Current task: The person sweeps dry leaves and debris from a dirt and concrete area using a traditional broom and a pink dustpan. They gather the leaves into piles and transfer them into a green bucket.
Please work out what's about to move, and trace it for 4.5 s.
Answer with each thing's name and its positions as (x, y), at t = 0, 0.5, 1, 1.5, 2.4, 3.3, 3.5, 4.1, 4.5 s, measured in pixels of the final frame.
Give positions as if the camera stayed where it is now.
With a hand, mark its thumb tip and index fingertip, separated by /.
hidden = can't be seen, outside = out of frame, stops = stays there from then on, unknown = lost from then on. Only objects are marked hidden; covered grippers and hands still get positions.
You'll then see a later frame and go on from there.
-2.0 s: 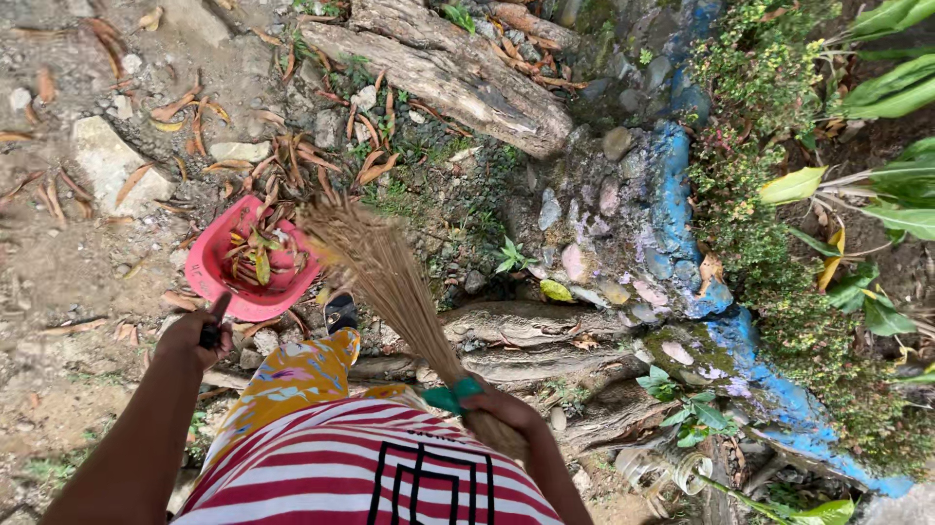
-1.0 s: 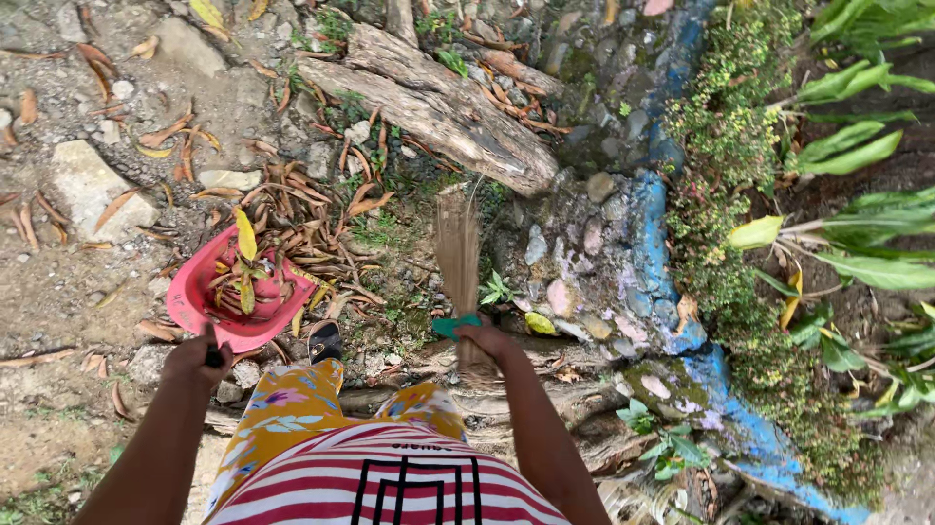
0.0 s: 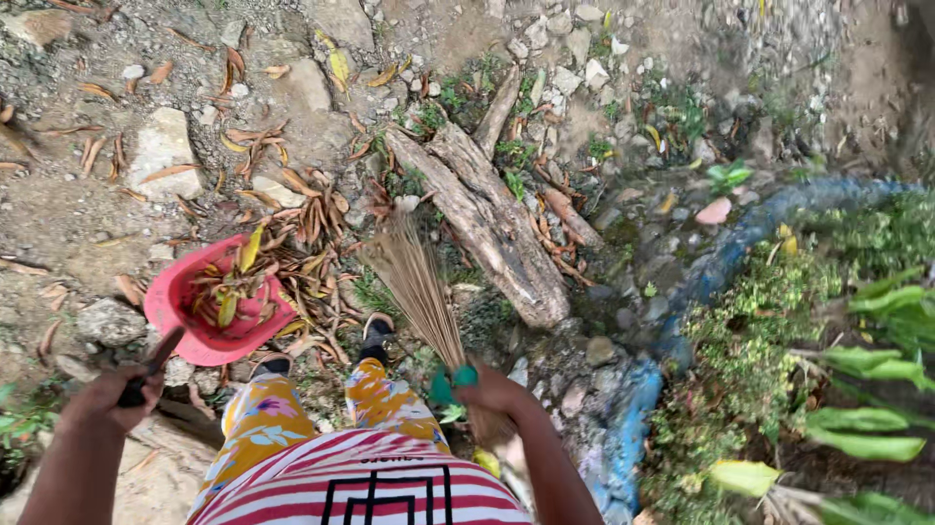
pink dustpan with black handle: (216, 303) (237, 311) (182, 314) (79, 355) outside outside outside outside outside
stick broom with green binding: (432, 315) (431, 294) (410, 264) (382, 377) (328, 310) (297, 395) (263, 362) (249, 305) (218, 396)
pile of dry leaves: (231, 292) (243, 293) (184, 294) (75, 334) outside outside outside outside outside
left hand: (154, 351)/(169, 352) (179, 386)/(196, 383) (155, 425)/(181, 410) (109, 484)/(129, 470) outside outside outside outside outside
right hand: (456, 398)/(474, 353) (480, 357)/(484, 323) (444, 323)/(458, 286) (425, 383)/(432, 380) (378, 361)/(387, 329) (329, 357)/(341, 356) (316, 345)/(326, 345) (330, 337)/(318, 307) (253, 361)/(269, 364)

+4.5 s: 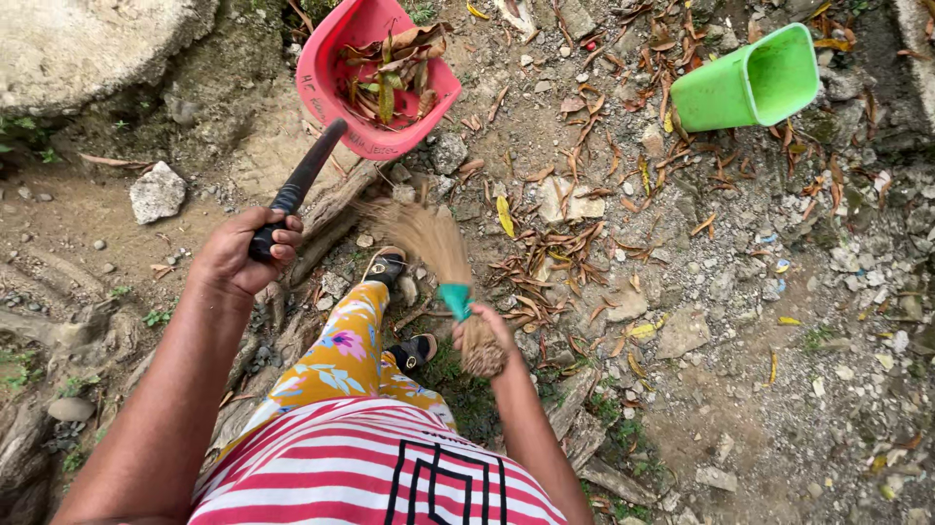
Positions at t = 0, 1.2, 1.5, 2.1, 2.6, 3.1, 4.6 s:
pink dustpan with black handle: (374, 88) outside outside outside outside outside (522, 140)
stick broom with green binding: (446, 271) (506, 187) (503, 178) (386, 122) (459, 91) (495, 209) (572, 275)
pile of dry leaves: (387, 80) outside outside outside outside outside (530, 149)
left hand: (273, 212)/(287, 210) (268, 105)/(280, 110) (261, 86)/(274, 93) outside (242, 22)/(261, 29) (336, 69)/(344, 77) (436, 143)/(439, 148)
right hand: (476, 302)/(466, 310) (472, 233)/(471, 240) (495, 206)/(490, 222) (422, 159)/(408, 173) (478, 127)/(461, 144) (510, 257)/(489, 276) (546, 308)/(534, 297)

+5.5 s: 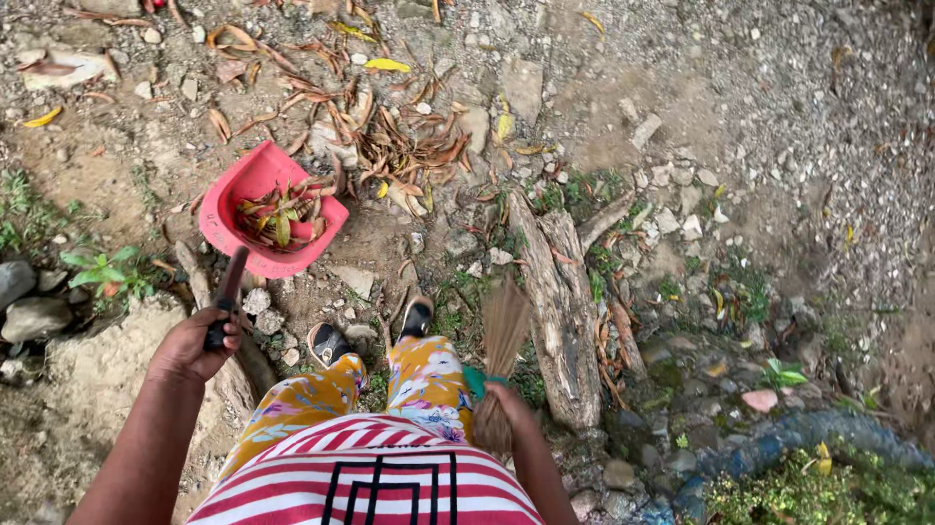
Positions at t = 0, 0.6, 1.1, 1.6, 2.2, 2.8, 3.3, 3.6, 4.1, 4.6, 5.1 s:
pink dustpan with black handle: (270, 214) (351, 206) (376, 191) (388, 192) (377, 196) (358, 209) (348, 209) (346, 212) (349, 211) (346, 217) (343, 218)
stick broom with green binding: (498, 357) (524, 327) (552, 273) (585, 218) (572, 160) (530, 141) (464, 148) (520, 147) (471, 195) (444, 111) (481, 128)
pile of dry leaves: (283, 213) (350, 208) (372, 197) (379, 201) (369, 205) (359, 216) (356, 211) (356, 207) (347, 205) stops
left hand: (223, 311)/(232, 308) (297, 282)/(299, 281) (337, 263)/(338, 264) (360, 255)/(361, 256) (363, 247)/(364, 237) (354, 234)/(354, 237) (370, 222)/(370, 226) (374, 223)/(373, 226) (367, 236)/(361, 236) (351, 237)/(351, 242) (347, 239)/(349, 243)
right hand: (486, 378)/(484, 384) (503, 361)/(511, 353) (545, 313)/(546, 310) (590, 268)/(584, 269) (575, 201)/(574, 196) (582, 181)/(569, 161) (515, 187)/(502, 151) (579, 199)/(572, 166) (519, 232)/(508, 232) (466, 158)/(466, 140) (533, 175)/(524, 143)

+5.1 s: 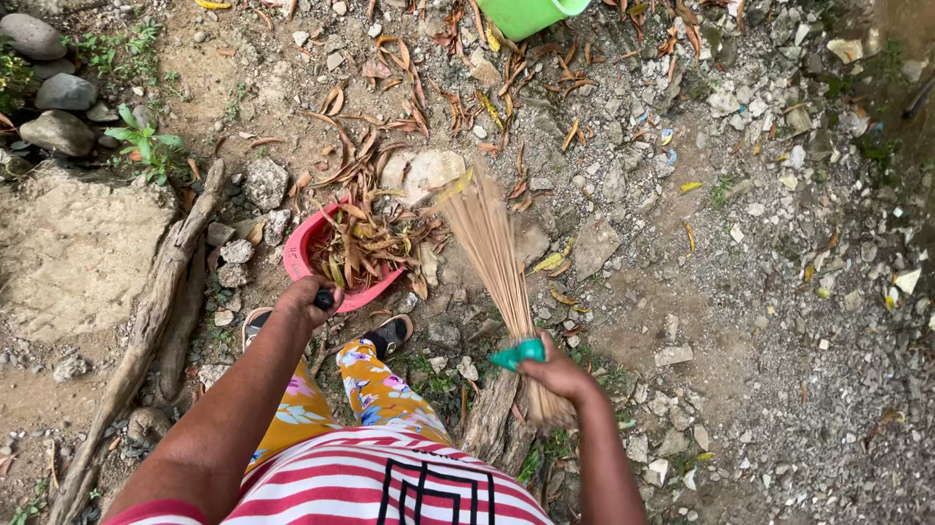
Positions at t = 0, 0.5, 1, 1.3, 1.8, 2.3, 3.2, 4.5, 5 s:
pink dustpan with black handle: (342, 260) (350, 260) (416, 192) (502, 68) outside outside outside (412, 315) (376, 303)
stick broom with green binding: (505, 289) (452, 325) (527, 307) (585, 249) (697, 70) (713, 59) (747, 33) (433, 213) (490, 208)
pile of dry leaves: (358, 248) (362, 249) (431, 185) (521, 66) outside outside stops
left hand: (329, 280)/(329, 283) (336, 288)/(335, 285) (377, 258)/(376, 263) (450, 180)/(447, 185) (608, 27)/(585, 11) outside (657, 45)/(625, 26) (447, 330)/(452, 332) (429, 336)/(431, 339)
right hand: (516, 368)/(534, 328) (466, 420)/(487, 371) (530, 421)/(559, 364) (567, 357)/(604, 305) (659, 176)/(701, 138) (688, 152)/(724, 114) (731, 140)/(744, 109) (467, 203)/(466, 218) (529, 207)/(529, 224)

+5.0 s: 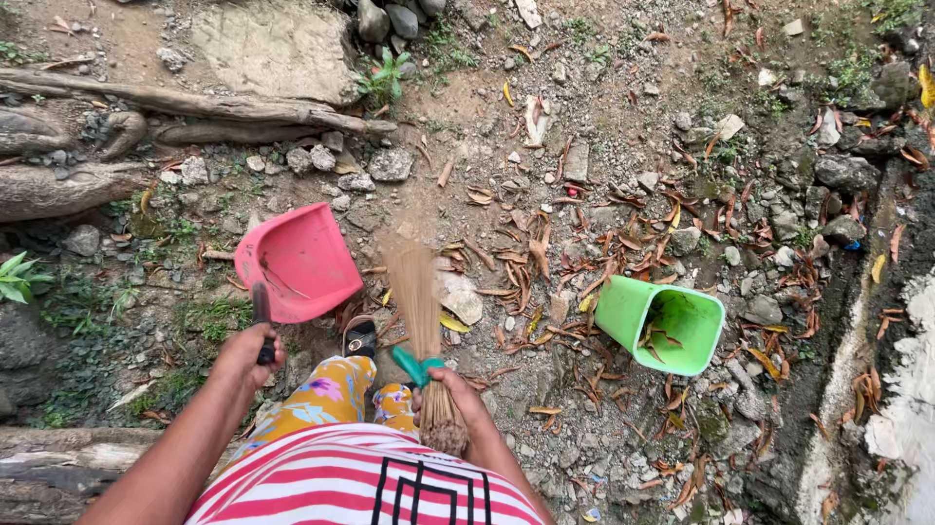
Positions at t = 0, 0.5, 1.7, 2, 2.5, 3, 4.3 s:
pink dustpan with black handle: (295, 267) (298, 259) (360, 191) (348, 162) (416, 102) (470, 35) outside
stick broom with green binding: (422, 332) (462, 334) (446, 174) (520, 191) (534, 103) outside outside
left hand: (276, 330)/(274, 333) (283, 318)/(282, 321) (345, 224)/(343, 226) (336, 193)/(334, 198) (375, 134)/(374, 138) (436, 65)/(434, 70) outside
right hand: (437, 368)/(423, 377) (464, 383)/(450, 386) (468, 215)/(455, 222) (512, 211)/(507, 217) (538, 120)/(522, 134) (584, 9)/(564, 15) outside

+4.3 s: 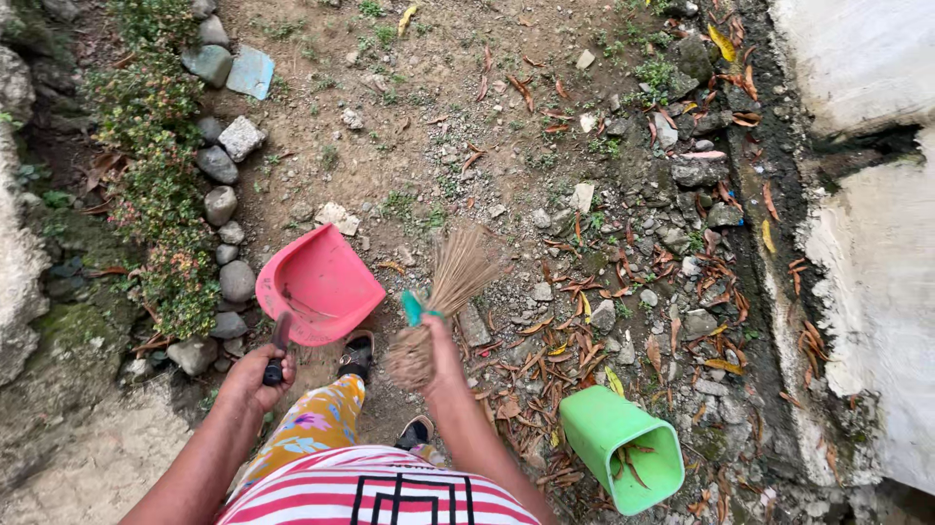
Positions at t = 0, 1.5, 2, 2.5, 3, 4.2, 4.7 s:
pink dustpan with black handle: (317, 289) (360, 29) outside outside outside outside outside
stick broom with green binding: (446, 295) (505, 66) outside outside outside outside (667, 51)
left hand: (281, 349)/(283, 353) (317, 62)/(322, 69) outside outside outside outside outside
right hand: (425, 319)/(422, 319) (479, 69)/(475, 87) outside outside outside outside (639, 23)/(626, 42)

